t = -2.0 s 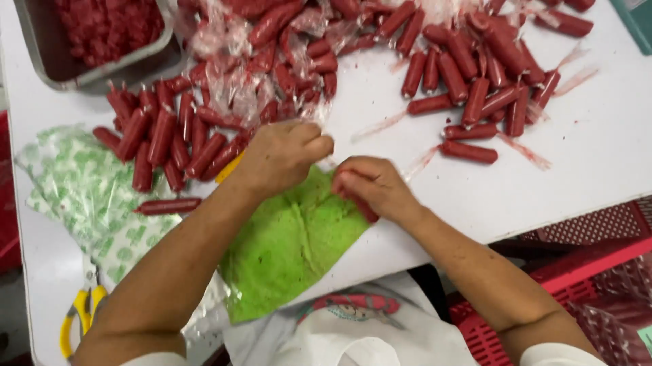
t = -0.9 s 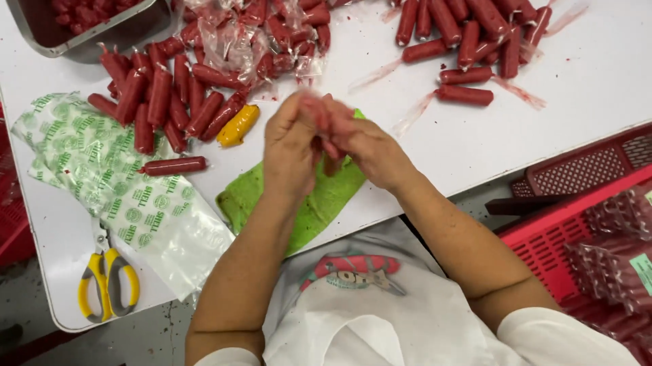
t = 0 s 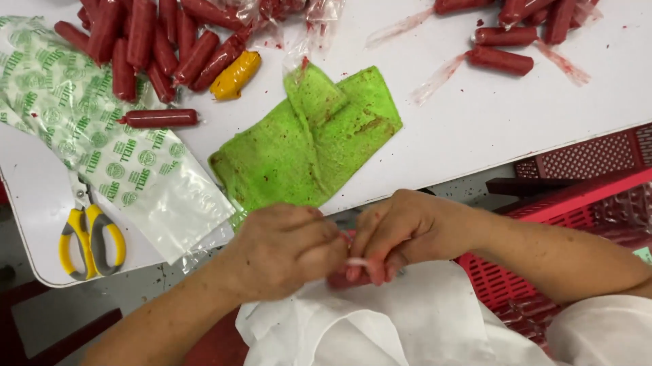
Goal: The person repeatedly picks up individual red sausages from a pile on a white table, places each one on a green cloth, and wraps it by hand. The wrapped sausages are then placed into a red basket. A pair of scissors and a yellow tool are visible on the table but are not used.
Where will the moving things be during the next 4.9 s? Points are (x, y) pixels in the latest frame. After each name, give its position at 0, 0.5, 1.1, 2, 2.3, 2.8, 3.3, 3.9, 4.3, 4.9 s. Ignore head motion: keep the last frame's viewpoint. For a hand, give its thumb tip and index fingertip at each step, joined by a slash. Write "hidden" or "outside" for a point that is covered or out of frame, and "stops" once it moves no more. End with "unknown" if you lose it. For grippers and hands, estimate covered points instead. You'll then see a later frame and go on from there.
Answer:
red sausage in plastic casing: (348, 272) (302, 119) (339, 149) (355, 137) outside outside stops
red sausage in plastic casing: hidden hidden hidden hidden outside (341, 121) (331, 144) (329, 168) (336, 280) (307, 130)
left hand: (342, 251)/(342, 246) (341, 131)/(352, 150) (354, 175)/(344, 140) (312, 55)/(314, 59) outside (332, 118)/(339, 111) (315, 97)/(328, 119) (307, 227)/(315, 239) (326, 253)/(341, 237) (300, 157)/(303, 154)
right hand: (373, 266)/(373, 276) (335, 111)/(334, 109) (343, 156)/(341, 158) (339, 94)/(334, 113) outside (357, 59)/(329, 58) (330, 157)/(330, 173) (310, 231)/(310, 226) (372, 274)/(370, 277) (329, 148)/(321, 160)

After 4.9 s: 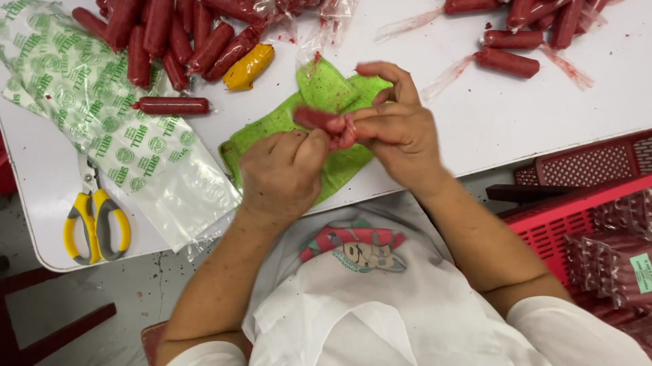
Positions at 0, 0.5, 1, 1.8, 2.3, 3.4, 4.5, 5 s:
red sausage in plastic casing: (319, 120) (340, 148) (330, 136) outside stops
red sausage in plastic casing: hidden hidden hidden outside (356, 104) (359, 244) (352, 133) (362, 123)
left hand: (318, 139)/(320, 136) (350, 150)/(328, 139) (337, 119)/(344, 119) outside (346, 89)/(335, 32) (336, 246)/(333, 255) (360, 141)/(341, 132) (367, 108)/(372, 109)
right hand: (348, 129)/(340, 140) (346, 143)/(333, 138) (328, 129)/(333, 107) outside (358, 59)/(352, 76) (375, 250)/(367, 255) (355, 135)/(347, 129) (351, 123)/(356, 113)

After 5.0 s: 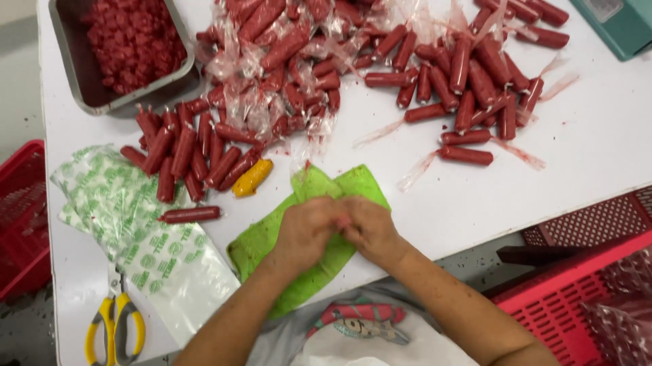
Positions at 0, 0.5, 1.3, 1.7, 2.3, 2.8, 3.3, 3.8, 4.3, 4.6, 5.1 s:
red sausage in plastic casing: (341, 223) (441, 46) hidden hidden hidden hidden hidden hidden hidden hidden hidden
red sausage in plastic casing: hidden (282, 43) (337, 210) (339, 233) (326, 331) (311, 208) (334, 233) (318, 225) (416, 53) (438, 64) (438, 64)
red sausage in plastic casing: hidden hidden hidden hidden hidden hidden hidden hidden outside (332, 10) (330, 206)
left hand: (342, 213)/(347, 212) (288, 62)/(285, 39) (319, 191)/(340, 198) (261, 296)/(287, 268) (317, 313)/(326, 300) (311, 244)/(317, 234) (337, 245)/(320, 238) (319, 220)/(327, 219) (332, 22)/(331, 23) (331, 31)/outside (324, 170)/(339, 169)
right hand: (333, 221)/(338, 212) (438, 85)/(447, 49) (328, 212)/(316, 208) (336, 247)/(337, 248) (345, 331)/(340, 330) (323, 236)/(321, 238) (336, 245)/(320, 241) (319, 222)/(320, 200) (416, 78)/(419, 65) (413, 75)/(396, 75) (327, 192)/(319, 198)

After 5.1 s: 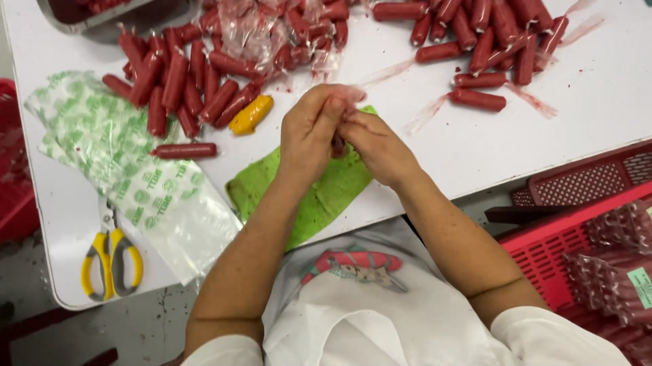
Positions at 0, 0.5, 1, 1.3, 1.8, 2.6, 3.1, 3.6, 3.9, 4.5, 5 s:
yellow wrapped tool: (251, 115) (251, 115) (280, 141) (326, 172) (295, 163) (242, 148) stops
red sausage in plastic casing: (338, 140) (381, 204) (361, 142) (362, 144) (345, 143) (330, 180) (314, 151) (325, 178) (330, 167) (371, 152) (495, 36)
left hand: (337, 94)/(352, 97) (347, 125)/(353, 117) (286, 153)/(277, 143) (329, 184)/(321, 162) (310, 141)/(272, 80) (319, 228)/(328, 231) (336, 177)/(341, 179) (342, 188)/(317, 180) (322, 170)/(300, 150) (326, 83)/(329, 88) outside
right hand: (334, 128)/(325, 134) (389, 185)/(390, 202) (383, 108)/(390, 114) (386, 108)/(390, 117) (363, 115)/(346, 114) (336, 209)/(321, 217) (331, 156)/(331, 158) (337, 182)/(320, 180) (320, 172)/(328, 146) (364, 114)/(355, 130) (367, 131)/(351, 125)

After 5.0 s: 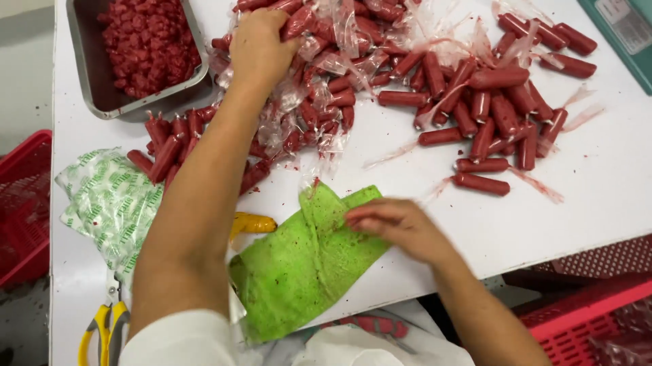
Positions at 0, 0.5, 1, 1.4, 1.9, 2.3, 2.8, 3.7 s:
red sausage in plastic casing: (296, 22) (306, 224) (327, 260) (336, 273) (333, 285) (317, 313) (323, 248) (338, 220)
left hand: (309, 41)/(294, 31) (300, 229)/(296, 197) (318, 236)/(336, 223) (337, 282)/(343, 278) (323, 336)/(329, 342) (324, 296)/(338, 285) (304, 248)/(302, 259) (330, 219)/(341, 219)
right hand: (367, 218)/(352, 210) (329, 264)/(339, 240) (322, 242)/(309, 244) (341, 270)/(325, 270) (337, 333)/(327, 330) (335, 290)/(332, 288) (329, 250)/(325, 250) (338, 222)/(332, 204)

